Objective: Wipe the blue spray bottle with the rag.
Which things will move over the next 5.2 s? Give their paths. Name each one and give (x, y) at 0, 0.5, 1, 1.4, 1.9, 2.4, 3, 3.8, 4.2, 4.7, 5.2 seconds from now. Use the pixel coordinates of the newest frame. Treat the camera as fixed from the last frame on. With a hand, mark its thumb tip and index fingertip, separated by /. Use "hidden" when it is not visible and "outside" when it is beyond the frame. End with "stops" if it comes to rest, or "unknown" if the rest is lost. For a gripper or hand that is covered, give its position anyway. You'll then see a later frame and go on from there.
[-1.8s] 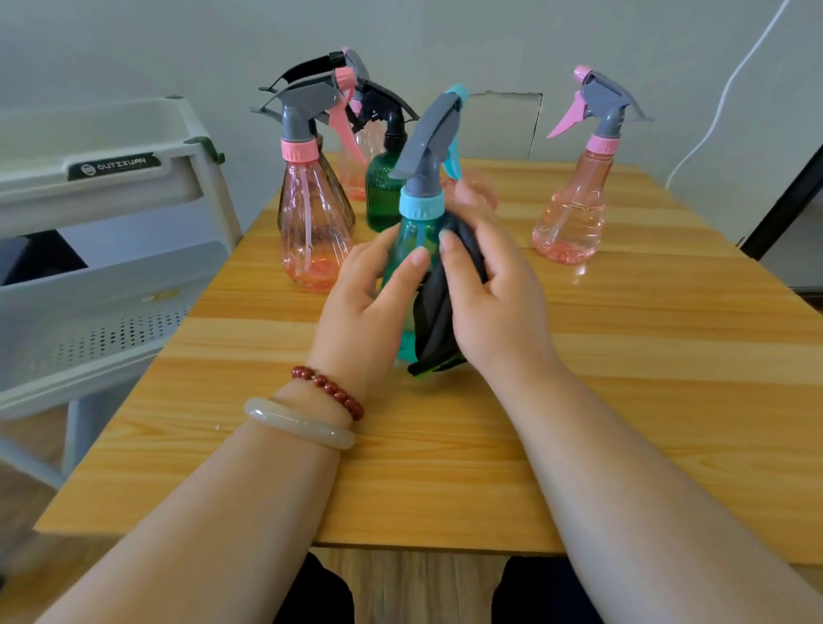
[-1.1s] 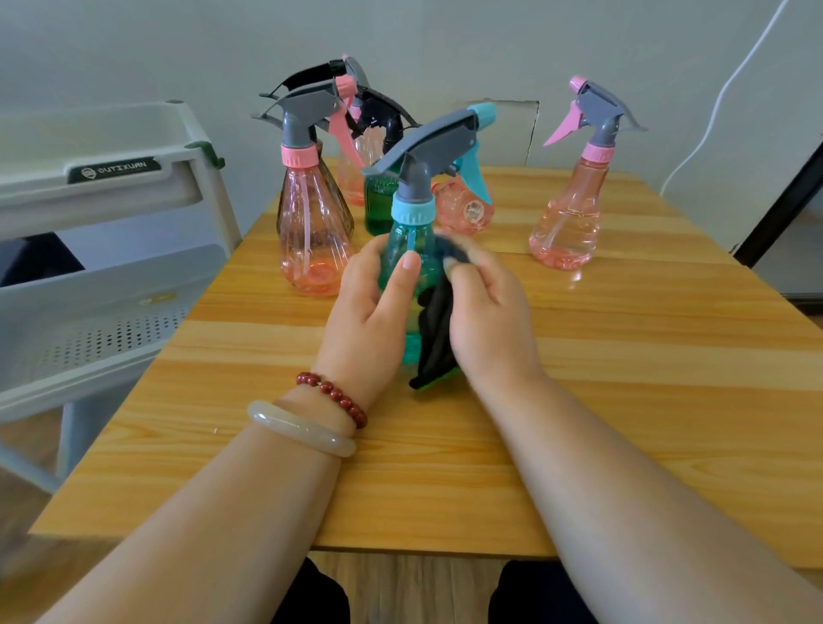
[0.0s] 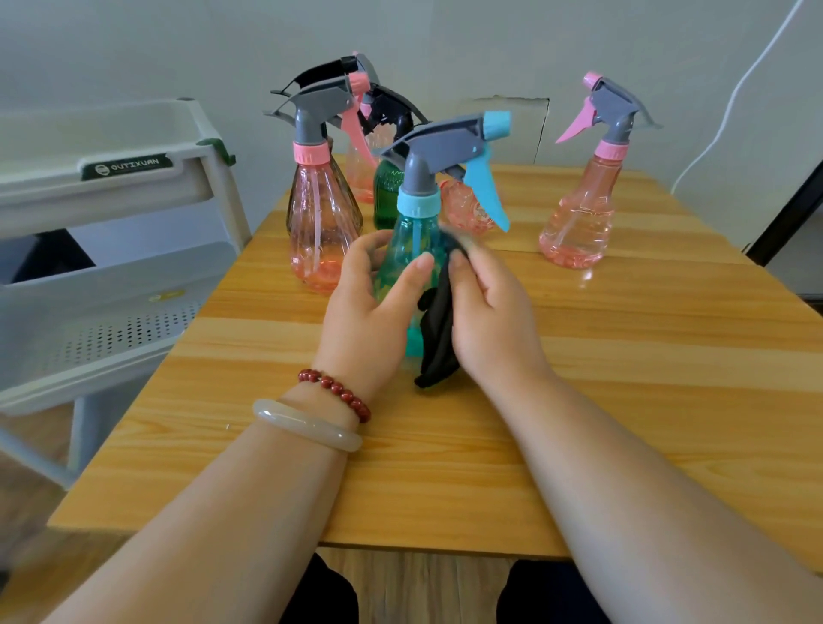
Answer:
blue spray bottle: (414, 251) (419, 246) (448, 233) (438, 239) (442, 241) (434, 236) (424, 232) (428, 237) (422, 235) (403, 230) (398, 226)
dark gray and green rag: (437, 322) (448, 317) (462, 313) (464, 318) (472, 322) (462, 316) (443, 315) (510, 284) (538, 231) (467, 271) (472, 248)
left hand: (424, 258)/(406, 233) (409, 241)/(421, 231) (458, 274)/(438, 209) (429, 258)/(425, 214) (430, 258)/(435, 228) (422, 256)/(427, 228) (451, 251)/(438, 210) (433, 248)/(411, 213) (427, 244)/(400, 211) (401, 236)/(383, 213) (398, 232)/(384, 210)
right hand: (453, 252)/(432, 226) (448, 246)/(427, 228) (492, 221)/(458, 224) (470, 238)/(448, 216) (472, 238)/(449, 210) (471, 236)/(447, 204) (459, 247)/(453, 194) (562, 226)/(575, 201) (520, 223)/(561, 192) (474, 225)/(485, 241) (449, 242)/(466, 212)

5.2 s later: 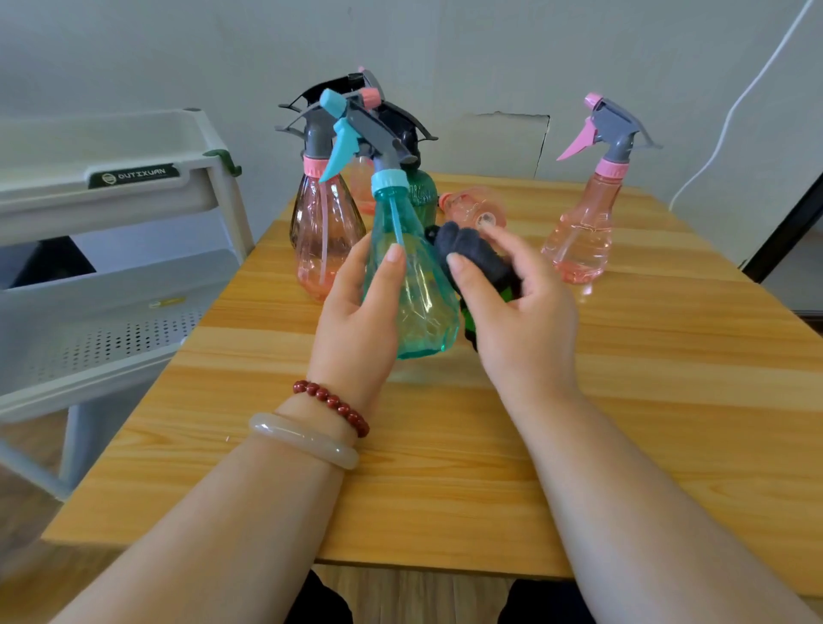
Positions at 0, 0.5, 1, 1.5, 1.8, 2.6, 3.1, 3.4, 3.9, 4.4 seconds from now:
blue spray bottle: (403, 241) (401, 212) (406, 224) (415, 227) (428, 253) (421, 236) (423, 245) (414, 237) (447, 247) (410, 220)
dark gray and green rag: (476, 264) (432, 318) (437, 298) (434, 293) (482, 266) (469, 273) (480, 268) (466, 282) (493, 282) (433, 307)
left hand: (403, 246)/(389, 224) (402, 260)/(402, 225) (404, 253)/(404, 223) (408, 288)/(428, 240) (413, 260)/(422, 233) (410, 254)/(410, 240) (403, 247)/(404, 237) (395, 243)/(401, 233) (413, 249)/(416, 238) (400, 268)/(426, 243)
right hand: (454, 257)/(470, 228) (405, 291)/(397, 244) (423, 285)/(415, 236) (419, 293)/(421, 258) (458, 262)/(462, 227) (451, 279)/(439, 247) (467, 269)/(461, 244) (456, 284)/(446, 258) (483, 253)/(482, 230) (430, 311)/(403, 293)

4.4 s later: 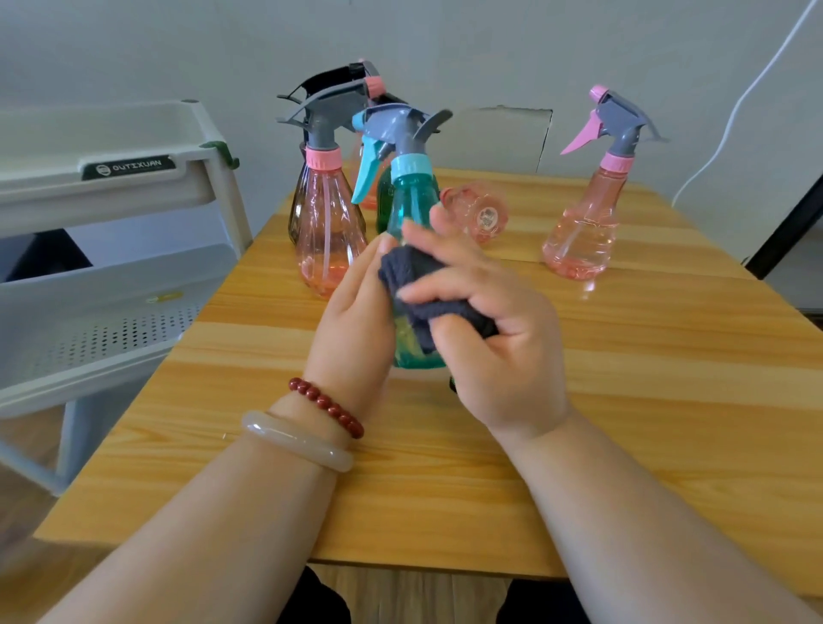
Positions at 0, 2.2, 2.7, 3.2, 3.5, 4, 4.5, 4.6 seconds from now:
blue spray bottle: (411, 212) hidden (423, 235) (449, 225) (458, 244) (463, 250) (449, 240) (447, 228)
dark gray and green rag: (435, 302) hidden hidden (478, 300) (513, 281) (507, 294) (485, 309) (471, 311)

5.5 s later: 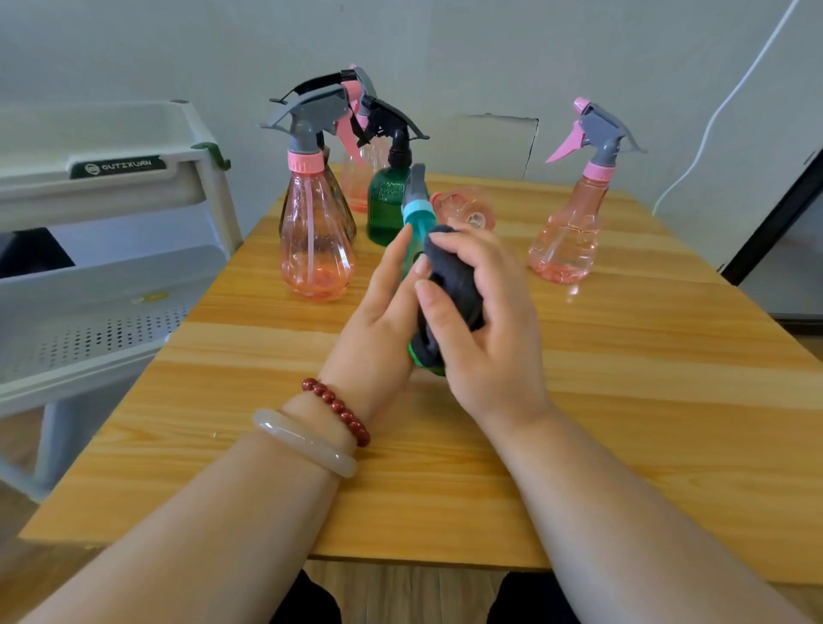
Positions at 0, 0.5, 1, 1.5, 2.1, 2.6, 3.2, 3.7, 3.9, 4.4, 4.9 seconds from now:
blue spray bottle: (419, 234) (409, 233) (404, 230) (429, 229) (417, 244) (428, 248) (412, 241) (449, 248) (406, 227) (407, 232) (443, 251)
dark gray and green rag: (450, 293) (448, 291) (456, 289) (467, 286) (460, 330) (457, 334) (461, 300) (492, 293) (434, 297) (442, 299) (522, 277)
left hand: (448, 268)/(428, 211) (425, 262)/(401, 210) (417, 254)/(395, 209) (434, 267)/(428, 225) (414, 249)/(408, 216) (414, 258)/(415, 218) (395, 248)/(401, 222) (440, 284)/(423, 229) (393, 291)/(395, 254) (401, 255)/(412, 244) (436, 271)/(423, 226)
right hand: (433, 269)/(436, 239) (430, 263)/(443, 235) (427, 264)/(452, 232) (446, 270)/(470, 227) (431, 290)/(437, 264) (432, 290)/(437, 264) (430, 276)/(445, 233) (493, 237)/(499, 228) (397, 287)/(434, 232) (415, 277)/(443, 237) (525, 229)/(530, 227)

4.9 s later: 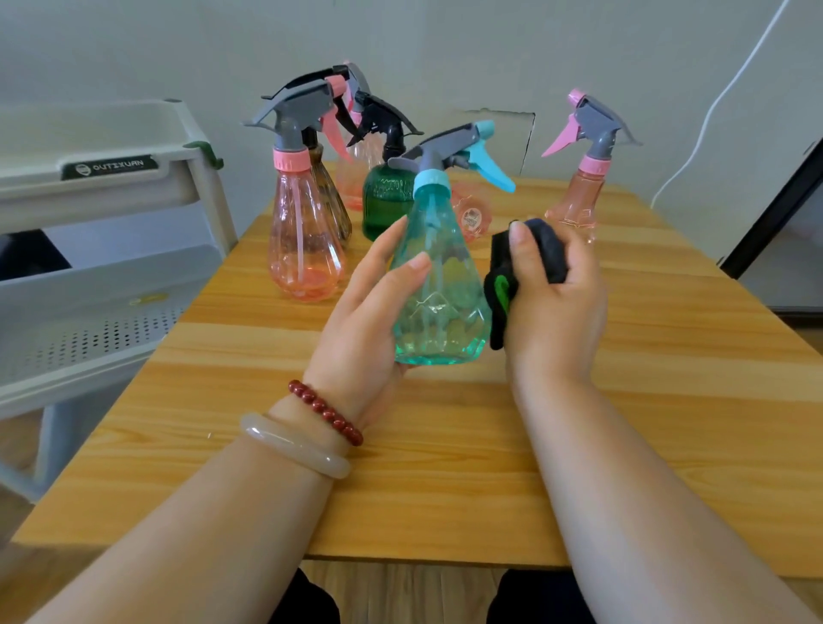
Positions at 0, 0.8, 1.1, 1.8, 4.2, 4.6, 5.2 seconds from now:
blue spray bottle: (436, 247) (441, 269) (418, 260) (441, 271) (451, 298) (435, 277) (410, 244)
dark gray and green rag: (517, 273) (514, 266) (469, 277) (486, 267) (462, 260) (436, 287) (458, 279)
left hand: (429, 267)/(417, 222) (414, 264)/(415, 225) (393, 255)/(394, 217) (418, 272)/(429, 229) (436, 279)/(451, 246) unknown
right hand: (519, 224)/(524, 222) (512, 234)/(516, 211) (469, 238)/(461, 236) (453, 265)/(449, 235) (462, 258)/(436, 232) (419, 301)/(393, 275) (450, 297)/(419, 278)

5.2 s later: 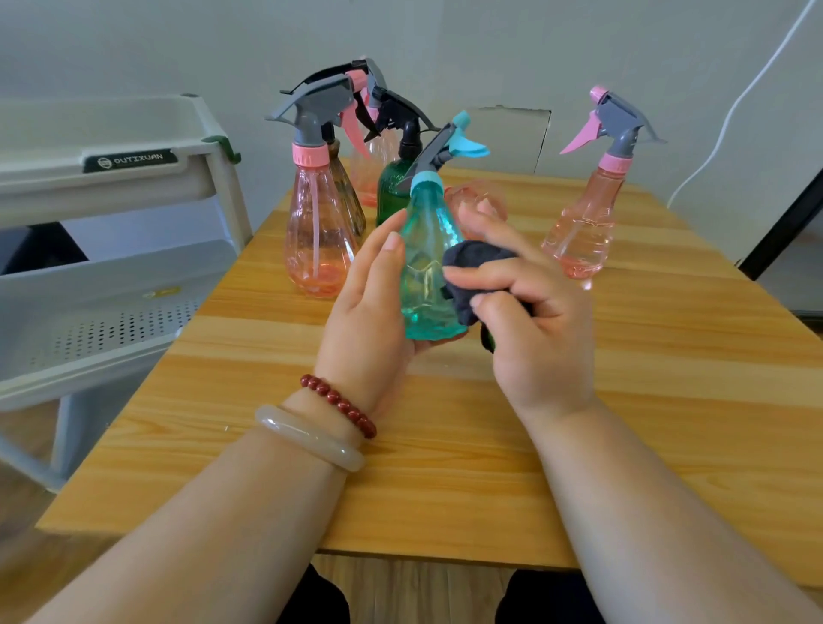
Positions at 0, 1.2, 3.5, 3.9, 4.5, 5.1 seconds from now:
blue spray bottle: (430, 241) (473, 257) hidden (479, 261) (432, 224) (416, 224)
dark gray and green rag: (478, 277) (497, 241) hidden (513, 242) (477, 282) (438, 281)
left hand: (401, 244)/(420, 208) (447, 272)/(459, 230) unknown
right hand: (470, 294)/(440, 275) (501, 242)/(485, 202) unknown

